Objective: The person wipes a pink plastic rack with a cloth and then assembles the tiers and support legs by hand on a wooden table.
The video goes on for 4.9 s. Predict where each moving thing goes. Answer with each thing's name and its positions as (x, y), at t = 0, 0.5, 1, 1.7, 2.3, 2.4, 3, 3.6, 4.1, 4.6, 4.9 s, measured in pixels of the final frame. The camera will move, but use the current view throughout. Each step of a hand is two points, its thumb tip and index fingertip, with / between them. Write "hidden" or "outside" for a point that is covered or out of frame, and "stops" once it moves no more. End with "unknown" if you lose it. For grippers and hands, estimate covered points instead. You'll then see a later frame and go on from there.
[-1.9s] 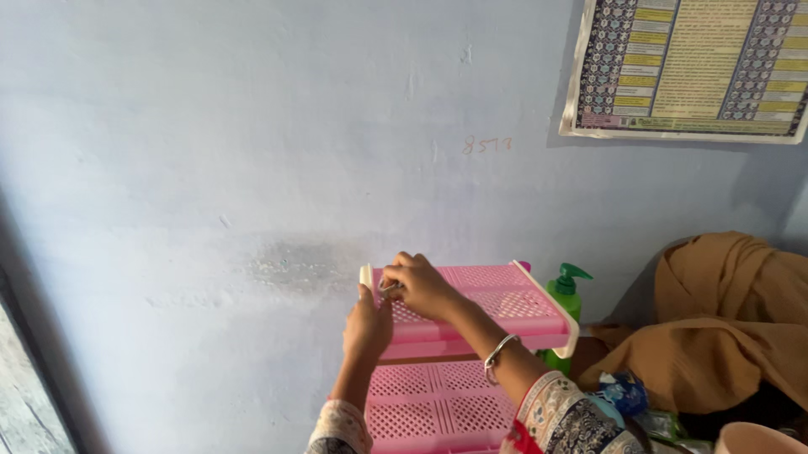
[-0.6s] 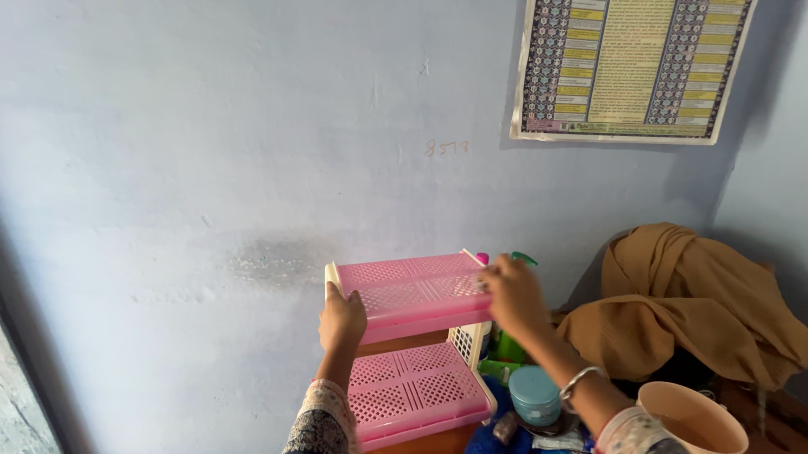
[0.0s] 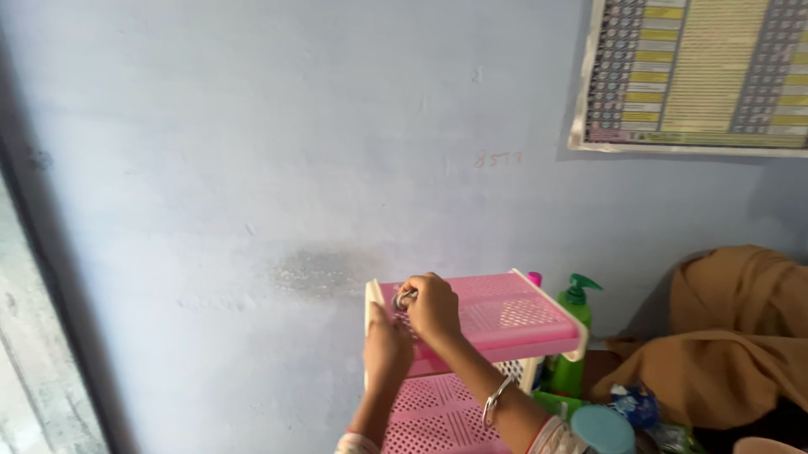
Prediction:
small crumpled grey-white cloth: (404, 299) (389, 290) (490, 318) (425, 297) (501, 309) (533, 301) (418, 291) (534, 317) (458, 410) (417, 420) (488, 404)
left hand: (397, 320)/(373, 303) (393, 316)/(381, 297) (392, 315)/(378, 296) (393, 316)/(377, 295) (395, 316)/(382, 297) (397, 316)/(383, 297) (400, 317)/(383, 294) (353, 316)/(355, 319) outside/(410, 428) outside/(404, 429) outside/(389, 424)
right hand: (407, 298)/(405, 295) (387, 294)/(385, 284) (487, 324)/(483, 318) (418, 298)/(419, 297) (498, 317)/(496, 305) (532, 311)/(530, 301) (421, 286)/(419, 288) (540, 326)/(540, 310) (461, 414)/(464, 400) (424, 425)/(418, 412) (497, 415)/(501, 396)

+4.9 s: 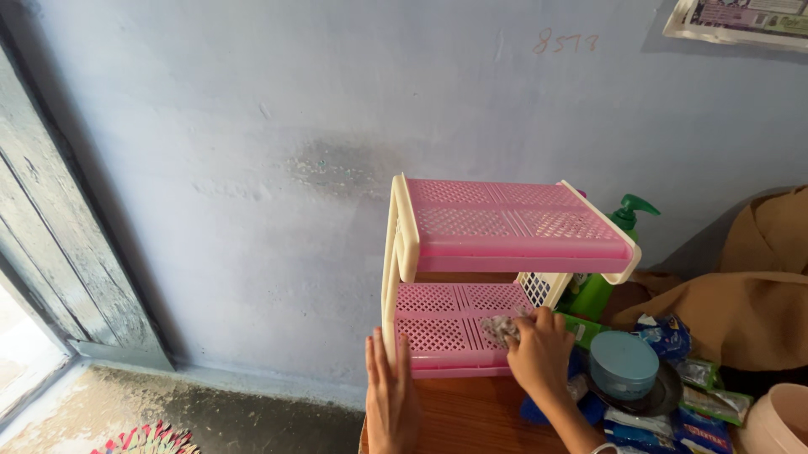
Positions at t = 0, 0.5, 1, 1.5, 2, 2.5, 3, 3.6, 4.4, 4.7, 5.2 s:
small crumpled grey-white cloth: (502, 328) (394, 332) (401, 306) (413, 329) (435, 342) (403, 289) (430, 364) (431, 360) (432, 356) (430, 342) (428, 322)
left hand: (398, 384)/(397, 336) (396, 381)/(371, 342) (392, 378)/(374, 339) (390, 388)/(397, 334) (393, 386)/(400, 338) (395, 376)/(398, 337) (392, 391)/(396, 335) (397, 375)/(397, 336) (392, 386)/(392, 340) (392, 377)/(395, 340) (387, 388)/(386, 336)
right hand: (510, 339)/(518, 321) (398, 342)/(406, 331) (405, 302)/(406, 296) (421, 339)/(410, 323) (434, 354)/(426, 344) (401, 288)/(403, 281) (428, 369)/(423, 357) (403, 276)/(407, 273) (431, 363)/(424, 350) (423, 297)/(423, 295) (438, 326)/(428, 316)

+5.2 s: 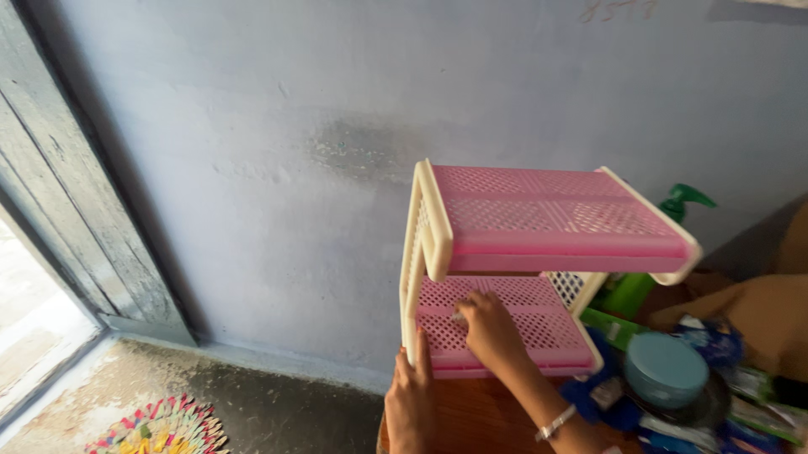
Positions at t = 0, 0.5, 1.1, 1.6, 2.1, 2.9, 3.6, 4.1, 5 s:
small crumpled grey-white cloth: (458, 315) (467, 322) (465, 305) (535, 340) (474, 283) (500, 334) (496, 323) (515, 327) (525, 349)
left hand: (412, 381)/(413, 328) (414, 384)/(420, 329) (412, 379)/(414, 327) (468, 375)/(493, 331) (475, 361)/(477, 328) (477, 368)/(479, 333) (471, 357)/(475, 326) (500, 368)/(511, 331) (493, 359)/(496, 327)
right hand: (468, 320)/(458, 309) (472, 320)/(468, 312) (469, 309)/(461, 305) (536, 349)/(534, 321) (479, 280)/(476, 274) (509, 340)/(497, 327) (509, 327)/(493, 318) (526, 340)/(515, 321) (540, 354)/(524, 343)

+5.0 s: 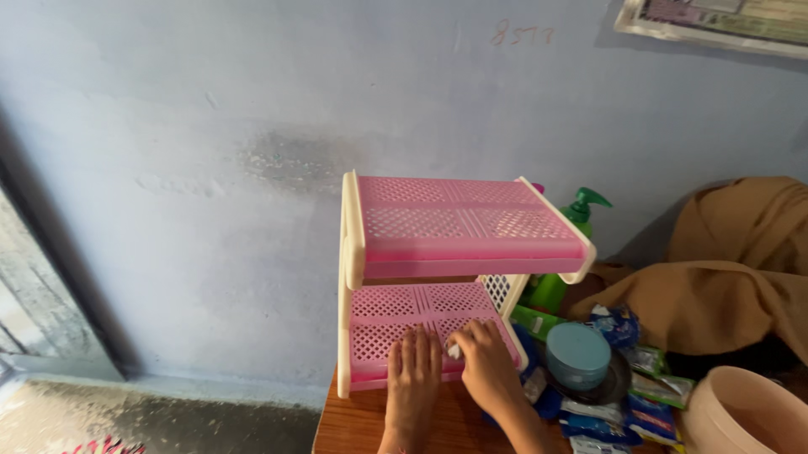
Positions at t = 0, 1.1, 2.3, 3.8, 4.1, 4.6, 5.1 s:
small crumpled grey-white cloth: (454, 349) (462, 340) (499, 354) (373, 360) (390, 287) (357, 336) (478, 322)
left hand: (427, 362)/(429, 330) (429, 361)/(430, 330) (432, 385)/(436, 337) (359, 372)/(339, 354) stops
right hand: (469, 353)/(454, 344) (477, 348)/(465, 331) (501, 357)/(501, 341) (372, 360)/(368, 350) (383, 293)/(385, 285) (360, 345)/(356, 340) (485, 327)/(477, 320)

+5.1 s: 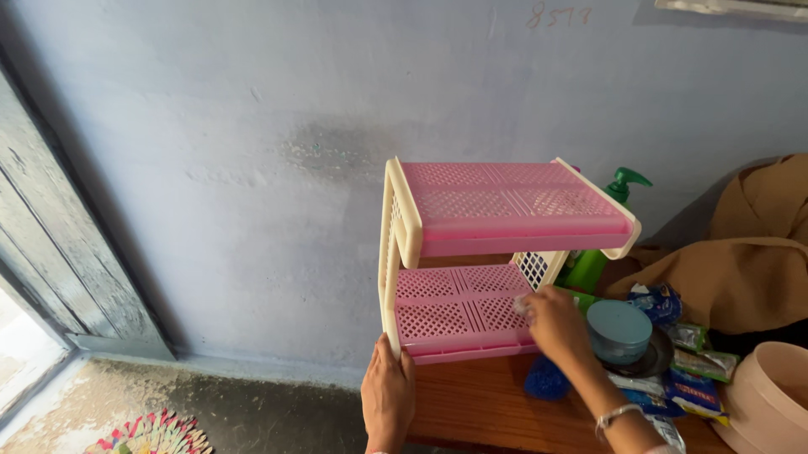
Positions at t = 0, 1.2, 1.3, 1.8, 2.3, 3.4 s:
small crumpled grey-white cloth: (521, 305) (422, 318) (418, 326) (462, 314) (504, 301) hidden
right hand: (528, 310)/(520, 303) (439, 335)/(425, 322) (430, 343)/(416, 332) (487, 318)/(479, 298) (523, 312)/(504, 302) (445, 286)/(443, 274)

